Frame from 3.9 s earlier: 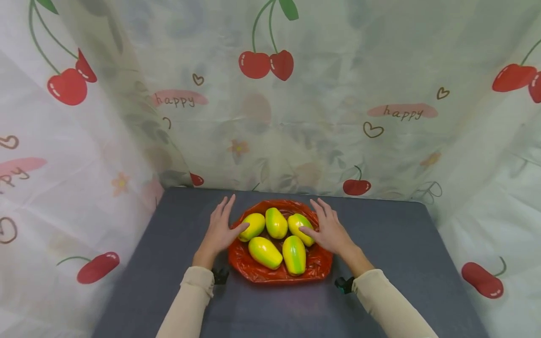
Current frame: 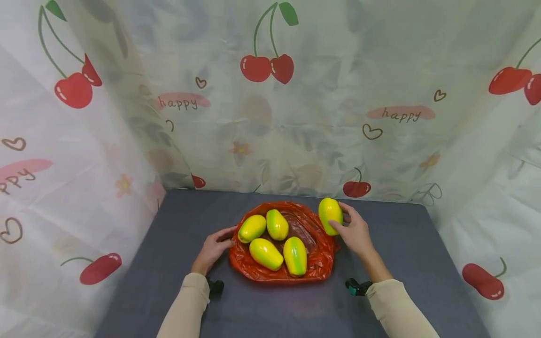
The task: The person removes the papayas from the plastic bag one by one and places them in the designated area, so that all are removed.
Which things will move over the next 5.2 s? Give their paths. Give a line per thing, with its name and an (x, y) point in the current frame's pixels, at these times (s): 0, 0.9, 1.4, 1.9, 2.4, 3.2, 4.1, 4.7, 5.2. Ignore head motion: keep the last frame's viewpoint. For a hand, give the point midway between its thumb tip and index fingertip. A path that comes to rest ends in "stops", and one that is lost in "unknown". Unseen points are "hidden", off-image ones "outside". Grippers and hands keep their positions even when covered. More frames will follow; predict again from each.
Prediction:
yellow-green papaya: (330, 216) (354, 217) (354, 215) (354, 215) (347, 215) stops
right hand: (332, 210) (356, 212) (355, 210) (356, 209) (356, 208) (345, 208) (325, 214) (309, 221) (297, 232)

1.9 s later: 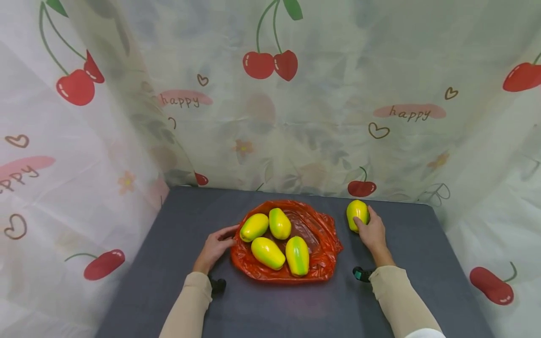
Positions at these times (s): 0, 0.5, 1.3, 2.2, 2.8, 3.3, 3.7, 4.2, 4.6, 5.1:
right hand: (360, 210) (360, 208) (349, 208) (328, 214) (311, 221) (299, 233) (293, 237) (289, 243) stops

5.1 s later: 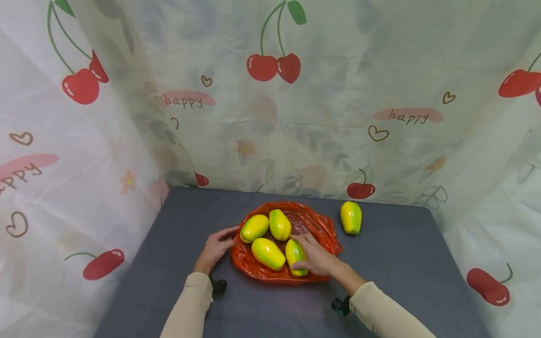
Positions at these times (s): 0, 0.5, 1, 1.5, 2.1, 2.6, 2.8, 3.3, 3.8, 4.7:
yellow-green papaya: (297, 256) (298, 252) (303, 244) (318, 234) (335, 226) (350, 219) (356, 217) (369, 212) (377, 218) (375, 219)
right hand: (290, 247) (292, 241) (297, 234) (314, 225) (331, 216) (346, 208) (351, 207) (365, 204) (373, 210) (372, 212)

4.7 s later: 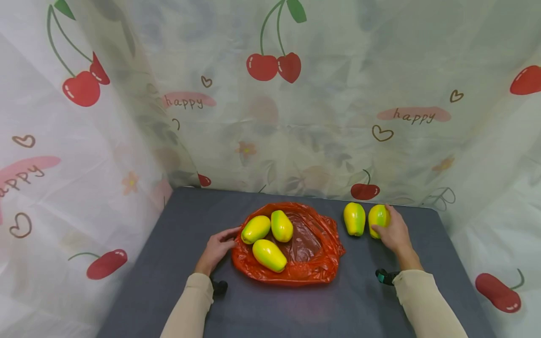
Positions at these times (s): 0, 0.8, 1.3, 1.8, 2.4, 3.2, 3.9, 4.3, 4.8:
right hand: (376, 213) (374, 217) (377, 217) (378, 212) (364, 209) (345, 219) (321, 224) unknown

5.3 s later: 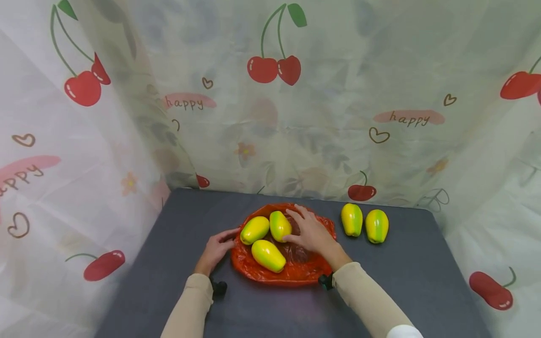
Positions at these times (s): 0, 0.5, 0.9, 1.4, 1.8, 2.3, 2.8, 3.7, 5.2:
yellow-green papaya: (281, 226) (281, 226) (280, 226) (280, 227) (281, 225) (287, 224) (297, 223) (328, 217) (390, 224)
right hand: (285, 222) (278, 223) (275, 224) (275, 225) (277, 224) (282, 223) (293, 222) (323, 217) (383, 223)

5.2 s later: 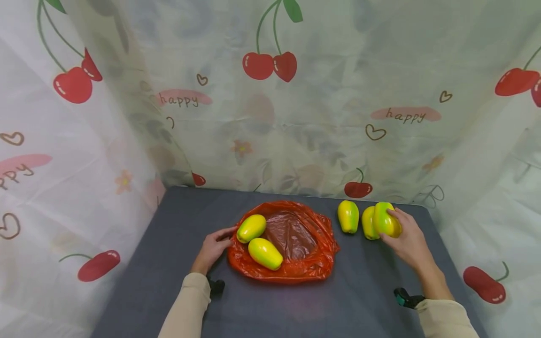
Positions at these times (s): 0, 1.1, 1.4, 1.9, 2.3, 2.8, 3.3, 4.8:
yellow-green papaya: (386, 221) (399, 239) (398, 242) stops
right hand: (380, 220) (391, 238) (391, 241) (391, 241) (390, 241) (389, 233) (377, 224) (323, 226)

